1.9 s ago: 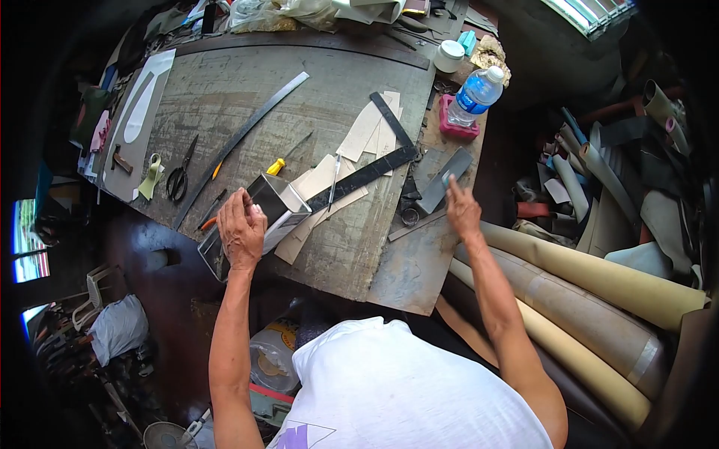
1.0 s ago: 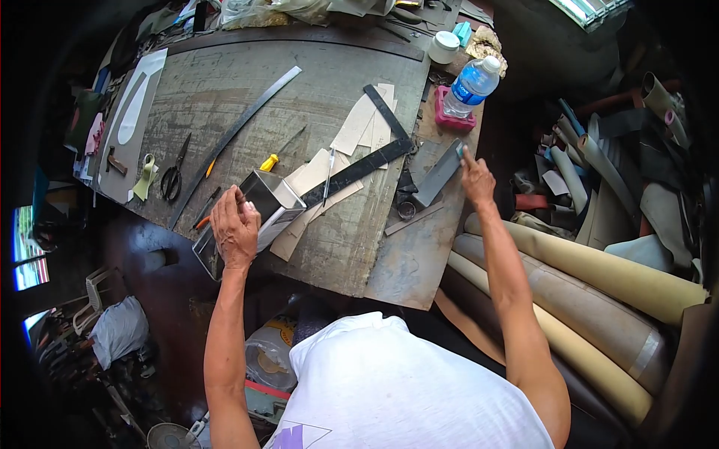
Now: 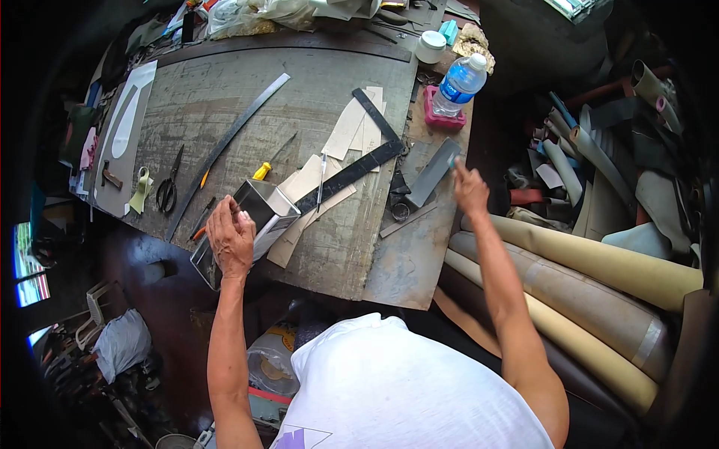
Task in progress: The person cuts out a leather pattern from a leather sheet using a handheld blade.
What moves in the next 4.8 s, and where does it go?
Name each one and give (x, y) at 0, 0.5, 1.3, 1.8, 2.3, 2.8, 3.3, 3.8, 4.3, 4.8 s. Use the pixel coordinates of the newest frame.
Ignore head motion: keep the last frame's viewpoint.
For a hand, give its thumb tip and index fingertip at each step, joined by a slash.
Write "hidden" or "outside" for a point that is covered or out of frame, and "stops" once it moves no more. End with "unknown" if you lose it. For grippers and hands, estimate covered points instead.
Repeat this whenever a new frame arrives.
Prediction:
handheld leather cutting blade with teal band and brown handle: (455, 164) (452, 165) (437, 182) (434, 185) (456, 145) (440, 182) (436, 187) (466, 139) (431, 191) (451, 151)
right hand: (454, 174)/(456, 159) (466, 183)/(450, 170) (456, 199)/(438, 188) (455, 196)/(437, 188) (469, 163)/(455, 151) (444, 190)/(441, 176) (438, 196)/(437, 181) (468, 146)/(468, 133) (453, 200)/(435, 195) (466, 163)/(453, 155)

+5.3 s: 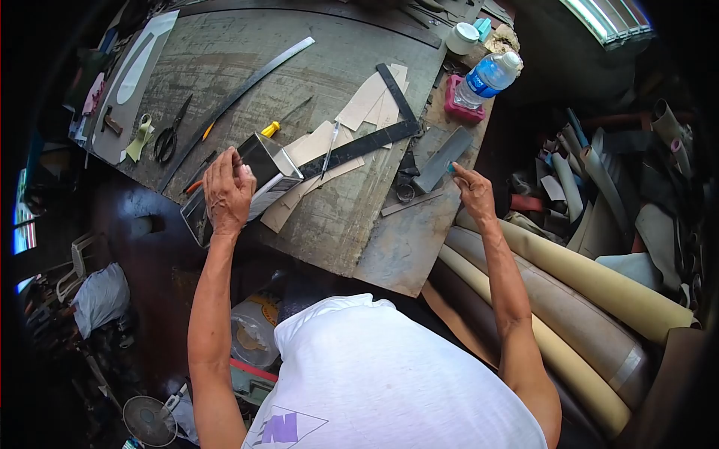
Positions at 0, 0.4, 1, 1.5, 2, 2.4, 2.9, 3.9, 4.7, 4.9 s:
handheld leather cutting blade with teal band and brown handle: (453, 169) (471, 140) (445, 170) (484, 128) (462, 141) (459, 143) (436, 178) (493, 221) (369, 212) (368, 212)
small black leather scrap: (409, 165) (409, 165) (409, 165) (409, 165) (409, 165) (409, 165) (409, 165) (410, 167) (355, 208) (356, 207)
right hand: (455, 181)/(453, 165) (472, 150)/(471, 138) (450, 172)/(450, 159) (489, 144)/(480, 127) (473, 160)/(463, 145) (470, 162)/(460, 147) (454, 190)/(440, 175) (486, 229)/(498, 214) (368, 228)/(375, 207) (366, 229)/(372, 210)

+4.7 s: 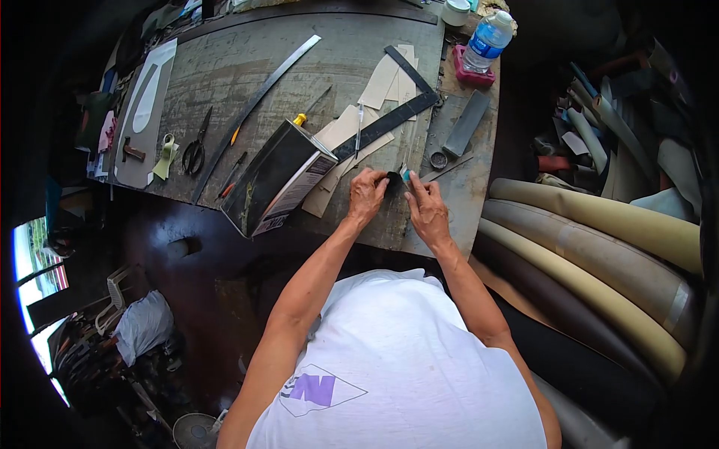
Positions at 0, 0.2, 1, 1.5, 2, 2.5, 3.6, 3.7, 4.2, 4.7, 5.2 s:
handheld leather cutting blade with teal band and brown handle: (408, 180) (406, 183) (399, 183) (421, 172) (406, 191) (411, 184) (331, 140) (288, 133) (216, 81) (132, 161) (127, 149)
small black leather scrap: (393, 181) (395, 180) (396, 180) (397, 180) (396, 180) (395, 181) (375, 180) (375, 180) (375, 180) hidden hidden
left hand: (386, 178)/(383, 174) (381, 176)/(378, 170) (386, 181)/(383, 178) (386, 181)/(383, 178) (384, 178)/(374, 170) (384, 176)/(374, 170) (246, 261)/(249, 257) (237, 257)/(239, 253) (195, 246)/(196, 242) (143, 216)/(143, 211) (141, 189)/(139, 181)
right hand: (409, 196)/(412, 174) (407, 200)/(409, 180) (406, 201)/(399, 179) (432, 195)/(426, 168) (422, 216)/(407, 189) (415, 188)/(422, 188) (345, 153)/(341, 130) (297, 142)/(288, 109) (210, 70)/(218, 68) (121, 147)/(132, 151) (123, 145)/(129, 140)

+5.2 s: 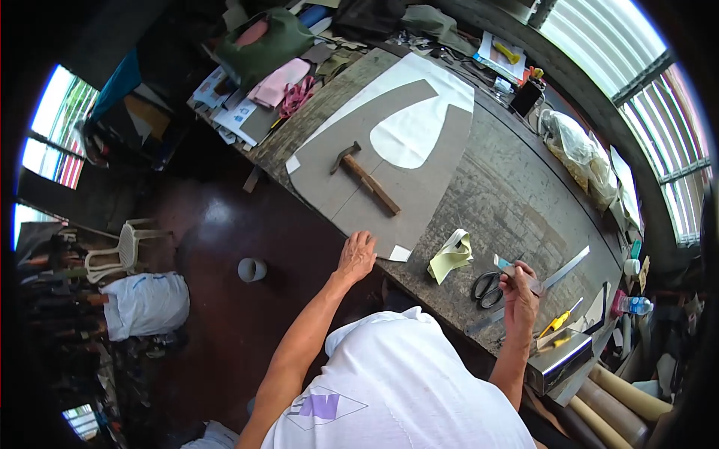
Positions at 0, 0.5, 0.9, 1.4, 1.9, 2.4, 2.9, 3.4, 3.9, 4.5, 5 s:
handheld leather cutting blade with teal band and brown handle: (515, 273) (500, 243) (508, 284) (528, 238) (501, 198) (467, 194) (436, 169) (451, 167) (507, 137) (466, 100) (464, 101)
left hand: (374, 255)/(374, 240) (374, 243)/(376, 234) (421, 159)/(425, 143) (438, 129)/(443, 119) (428, 115)/(426, 98) (412, 108)/(402, 88) (412, 108)/(404, 90) (419, 108)/(417, 91) (462, 127)/(461, 113) stops
right hand: (522, 269)/(519, 263) (498, 238)/(501, 231) (507, 276)/(510, 273) (528, 231)/(525, 231) (493, 190)/(494, 188) (465, 191)/(473, 179) (424, 166)/(424, 151) (440, 162)/(442, 149) (506, 126)/(501, 131) (461, 101)/(457, 98) (460, 101)/(456, 99)

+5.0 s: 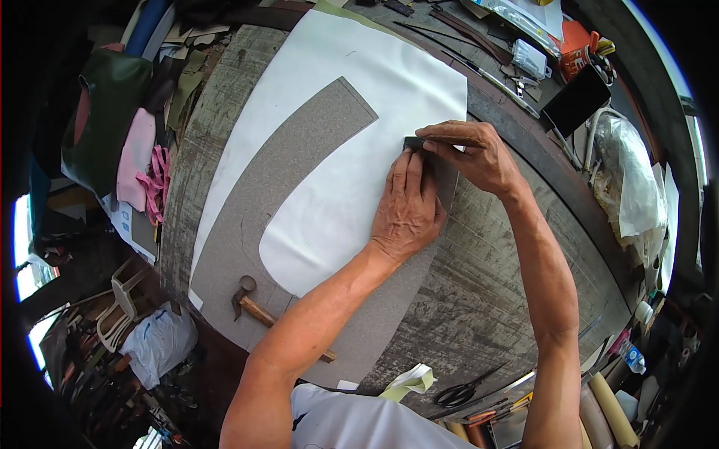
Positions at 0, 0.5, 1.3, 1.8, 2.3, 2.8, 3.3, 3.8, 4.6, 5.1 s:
handheld leather cutting blade with teal band and brown handle: (440, 143) (439, 142) (436, 139) (447, 139) (459, 144) (475, 148) (527, 171) (438, 262) (419, 267) (421, 269)
left hand: (431, 200)/(428, 161) (419, 184)/(417, 167) (417, 177)/(419, 168) (417, 177)/(417, 171) (419, 177)/(419, 170) (419, 180)/(438, 155) (416, 180)/(443, 154) (413, 169)/(431, 133) (334, 113)/(334, 90) (345, 123)/(333, 90)
right hand: (430, 146)/(420, 135) (427, 144)/(419, 136) (423, 143)/(417, 133) (435, 146)/(425, 134) (445, 150)/(438, 138) (461, 154)/(452, 142) (508, 172)/(501, 159) (437, 257)/(443, 233) (416, 268)/(425, 238) (424, 270)/(429, 235)

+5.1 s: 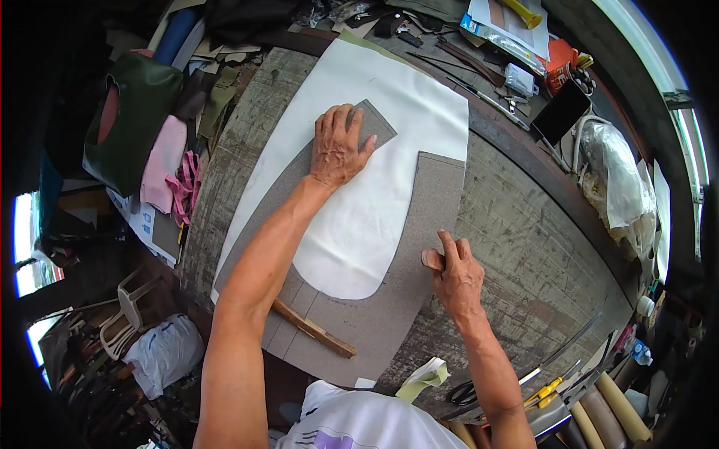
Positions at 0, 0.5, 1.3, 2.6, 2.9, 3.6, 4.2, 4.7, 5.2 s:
handheld leather cutting blade with teal band and brown handle: (436, 260) (469, 197) (387, 98) (389, 100) (389, 96) (406, 114) (403, 111) (415, 132) (420, 132)
left hand: (370, 138)/(360, 110) (368, 132)/(362, 115) (361, 113)/(354, 73) (370, 111)/(371, 89) (376, 113)/(374, 89) (374, 113)/(374, 89) (387, 121)/(388, 96) stops
right hand: (438, 263)/(442, 231) (450, 190)/(449, 175) (374, 98)/(374, 94) (374, 103)/(379, 99) (372, 101)/(382, 101) (390, 119)/(392, 115) (387, 116)/(393, 114) (403, 135)/(404, 130) (404, 134)/(409, 130)

